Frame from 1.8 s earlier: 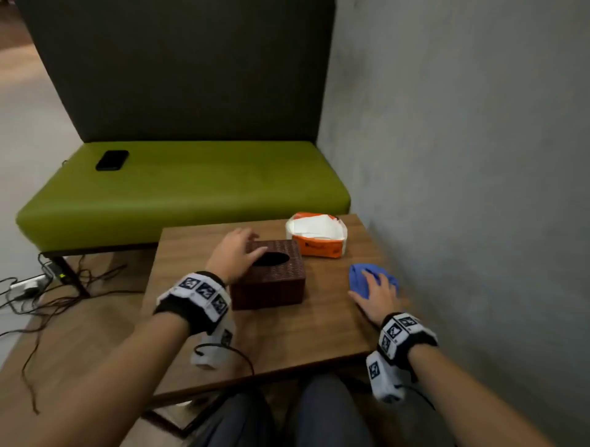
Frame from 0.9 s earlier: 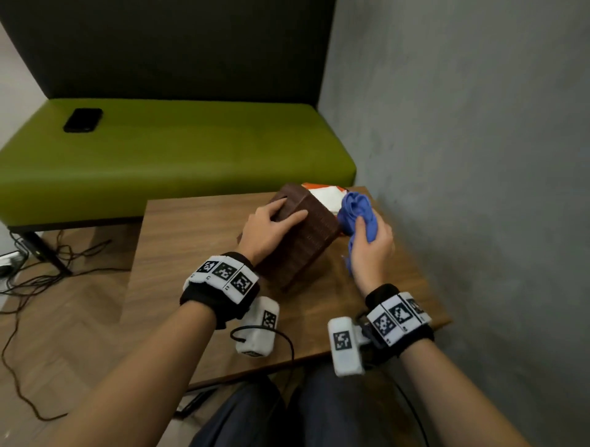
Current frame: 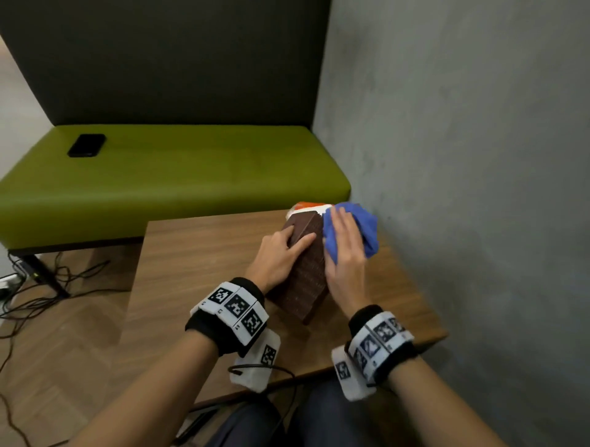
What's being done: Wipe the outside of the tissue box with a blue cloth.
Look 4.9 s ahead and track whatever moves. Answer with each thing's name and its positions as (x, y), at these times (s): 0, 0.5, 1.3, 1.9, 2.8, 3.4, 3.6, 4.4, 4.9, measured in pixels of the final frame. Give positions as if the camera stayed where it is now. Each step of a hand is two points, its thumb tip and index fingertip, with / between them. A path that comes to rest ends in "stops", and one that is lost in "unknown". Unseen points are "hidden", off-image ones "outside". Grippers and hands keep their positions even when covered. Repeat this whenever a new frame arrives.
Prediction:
brown woven tissue box cover: (301, 265) (307, 268) (309, 272) (315, 264) (320, 284) (328, 267) (335, 271) (333, 262) (342, 257)
blue cloth: (354, 230) (350, 227) (348, 249) (359, 261) (355, 287) (364, 263) (384, 254) (385, 261) (402, 250)
left hand: (313, 231)/(305, 239) (328, 246)/(316, 239) (334, 254)/(319, 256) (337, 256)/(319, 259) (347, 267)/(332, 276) (348, 273)/(326, 270) (354, 274)/(346, 269) (394, 261)/(362, 243) (390, 256)/(373, 267)
right hand: (327, 242)/(330, 215) (340, 234)/(341, 213) (347, 250)/(350, 227) (352, 270)/(357, 244) (354, 285)/(363, 260) (356, 276)/(365, 250) (361, 261)/(370, 233) (386, 261)/(387, 243) (389, 259)/(398, 235)

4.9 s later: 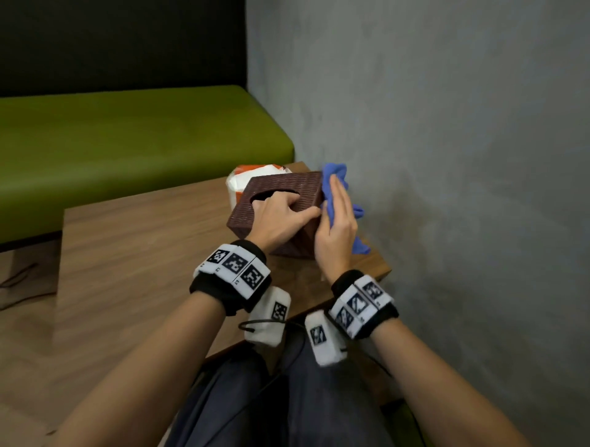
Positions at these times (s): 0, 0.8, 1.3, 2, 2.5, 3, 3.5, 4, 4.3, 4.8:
brown woven tissue box cover: (279, 212) (284, 239) (295, 200) (278, 228) (285, 221) (276, 240) (277, 243) (281, 236) (277, 240) (271, 234)
blue cloth: (337, 196) (312, 250) (306, 238) (322, 235) (333, 222) (308, 216) (306, 222) (304, 239) (311, 248) (300, 249)
left hand: (324, 203)/(310, 217) (318, 200)/(283, 225) (307, 219)/(299, 199) (305, 229)/(299, 190) (320, 245)/(314, 201) (295, 271)/(305, 238) (302, 278)/(261, 211) (305, 264)/(273, 225) (276, 266)/(286, 236) (288, 259)/(280, 231)
right hand: (326, 207)/(332, 182) (319, 242)/(320, 219) (310, 234)/(315, 205) (334, 205)/(324, 190) (339, 204)/(338, 186) (315, 238)/(308, 211) (316, 243)/(302, 223) (320, 270)/(293, 250) (323, 247)/(309, 227) (306, 246)/(292, 223)

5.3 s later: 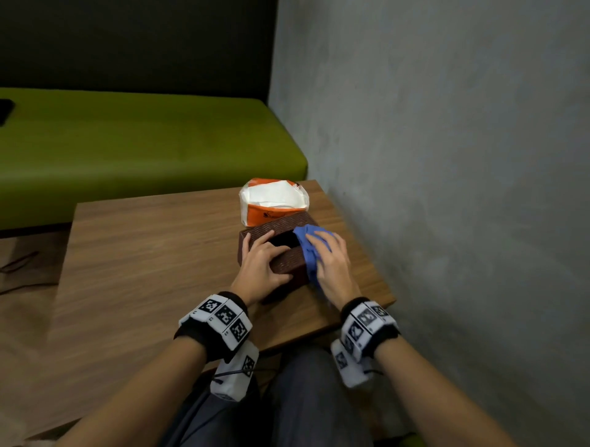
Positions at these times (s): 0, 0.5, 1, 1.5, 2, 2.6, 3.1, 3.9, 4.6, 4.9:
brown woven tissue box cover: (280, 253) (286, 251) (278, 249) (286, 250) (287, 249) (286, 250) (285, 258) (282, 261) (275, 254) (273, 238)
blue cloth: (311, 247) (292, 280) (307, 277) (308, 270) (306, 278) (303, 270) (323, 268) (329, 264) (313, 287) (304, 259)
left hand: (294, 273)/(288, 245) (285, 276)/(289, 249) (285, 273)/(298, 240) (306, 288)/(297, 245) (280, 281)/(292, 250) (296, 273)/(292, 248) (291, 279)/(294, 248) (280, 276)/(299, 246) (284, 284)/(292, 257) (289, 259)/(284, 240)
right hand: (321, 259)/(309, 237) (295, 270)/(281, 249) (322, 263)/(310, 237) (309, 263)/(304, 244) (323, 285)/(303, 261) (313, 282)/(298, 257) (338, 273)/(322, 250) (341, 260)/(328, 238) (324, 292)/(303, 268) (323, 253)/(311, 233)

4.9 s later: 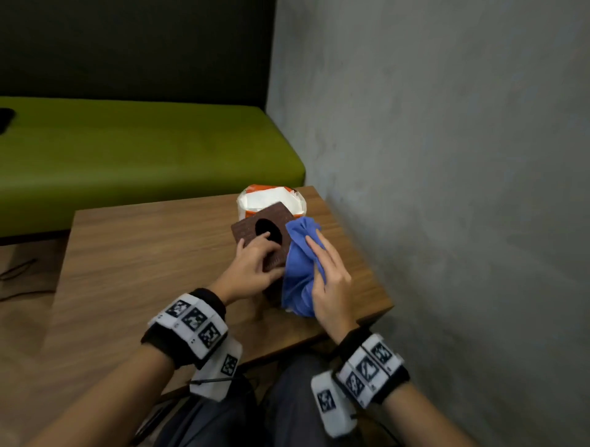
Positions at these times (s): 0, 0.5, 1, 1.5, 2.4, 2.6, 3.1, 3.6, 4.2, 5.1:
brown woven tissue box cover: (270, 244) (284, 255) (272, 269) (271, 277) (279, 277) (279, 277) (281, 276) (276, 271) (280, 282) (268, 260)
flat brown tissue box base: hidden hidden (270, 246) (269, 261) (279, 262) (282, 260) (282, 260) (276, 253) (281, 268) (269, 247)
blue cloth: (301, 265) (310, 252) (289, 272) (299, 268) (318, 262) (296, 278) (316, 269) (308, 271) (317, 278) (293, 270)
left hand: (286, 265)/(281, 246) (266, 237)/(279, 242) (271, 258)/(271, 240) (269, 256)/(268, 238) (254, 251)/(253, 237) (251, 248)/(251, 237) (263, 247)/(263, 227) (284, 291)/(256, 231) (252, 268)/(290, 244) (278, 291)/(271, 236)
right hand: (319, 260)/(307, 240) (320, 249)/(316, 221) (295, 253)/(307, 236) (284, 256)/(292, 234) (303, 266)/(297, 240) (297, 278)/(281, 253) (318, 270)/(306, 248) (319, 276)/(301, 257) (325, 273)/(309, 252) (296, 274)/(291, 246)

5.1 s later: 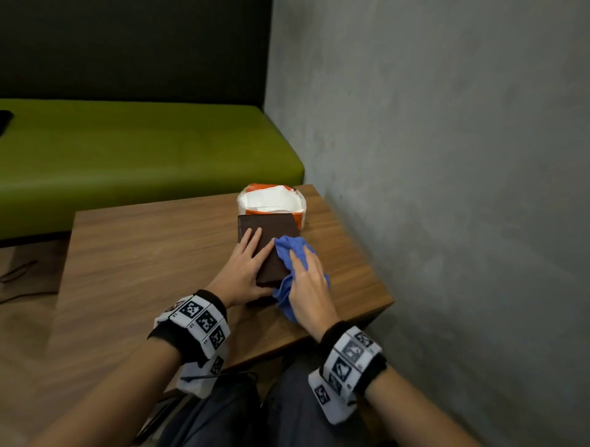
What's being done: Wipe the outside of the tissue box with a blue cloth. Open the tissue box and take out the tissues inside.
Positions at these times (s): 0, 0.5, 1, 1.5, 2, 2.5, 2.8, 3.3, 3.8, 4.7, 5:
brown woven tissue box cover: (269, 258) (273, 256) (277, 264) (275, 279) (276, 282) (271, 250) (270, 260) (265, 259) (277, 259) (272, 247) (267, 260)
flat brown tissue box base: (269, 245) (275, 246) (278, 249) (279, 263) (276, 265) (268, 251) (270, 270) (274, 284) (288, 282) hidden hidden
blue cloth: (294, 267) (295, 275) (313, 263) (312, 266) (307, 261) (305, 250) (309, 257) (302, 256) (318, 255) (326, 257) (326, 257)
left hand: (279, 288)/(272, 234) (285, 294)/(276, 236) (279, 294)/(273, 235) (276, 302)/(280, 243) (280, 311)/(285, 240) (272, 258)/(246, 218) (273, 269)/(232, 224) (273, 285)/(243, 230) (281, 289)/(247, 229) (265, 274)/(237, 206) (243, 242)/(220, 211)
right hand: (297, 271)/(291, 243) (301, 271)/(296, 246) (318, 244)/(315, 235) (311, 240)/(311, 254) (299, 237)/(316, 245) (317, 228)/(315, 224) (319, 242)/(315, 231) (307, 255)/(295, 241) (330, 259)/(317, 243) (309, 224)/(303, 226) (308, 237)/(304, 232)

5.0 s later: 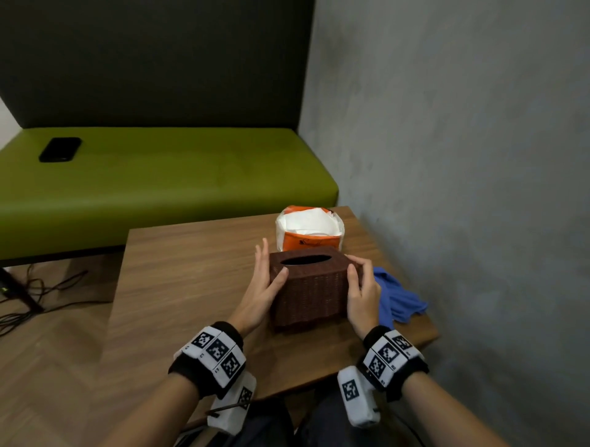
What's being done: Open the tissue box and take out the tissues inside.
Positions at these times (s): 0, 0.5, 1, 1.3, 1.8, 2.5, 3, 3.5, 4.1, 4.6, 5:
brown woven tissue box cover: (310, 287) (303, 288) (306, 287) (308, 284) (372, 253) (320, 283) (306, 291) (297, 295) stops
flat brown tissue box base: hidden hidden hidden hidden (279, 302) (240, 295) stops
left hand: (290, 269)/(264, 235) (285, 339)/(250, 254) (282, 335)/(257, 260) (277, 334)/(264, 270) (258, 336)/(246, 272) (285, 293)/(277, 260) (273, 266)/(269, 255) (261, 220)/(261, 220) (292, 223)/(286, 213) (290, 228)/(285, 215) (288, 228)/(286, 216)
right hand: (351, 265)/(345, 258) (285, 293)/(289, 279) (278, 280)/(290, 283) (284, 278)/(295, 286) (341, 252)/(361, 238) (370, 271)/(346, 279) (346, 277)/(341, 276) (356, 238)/(355, 237) (319, 219)/(333, 220) (311, 228)/(329, 215) (315, 219)/(332, 215)

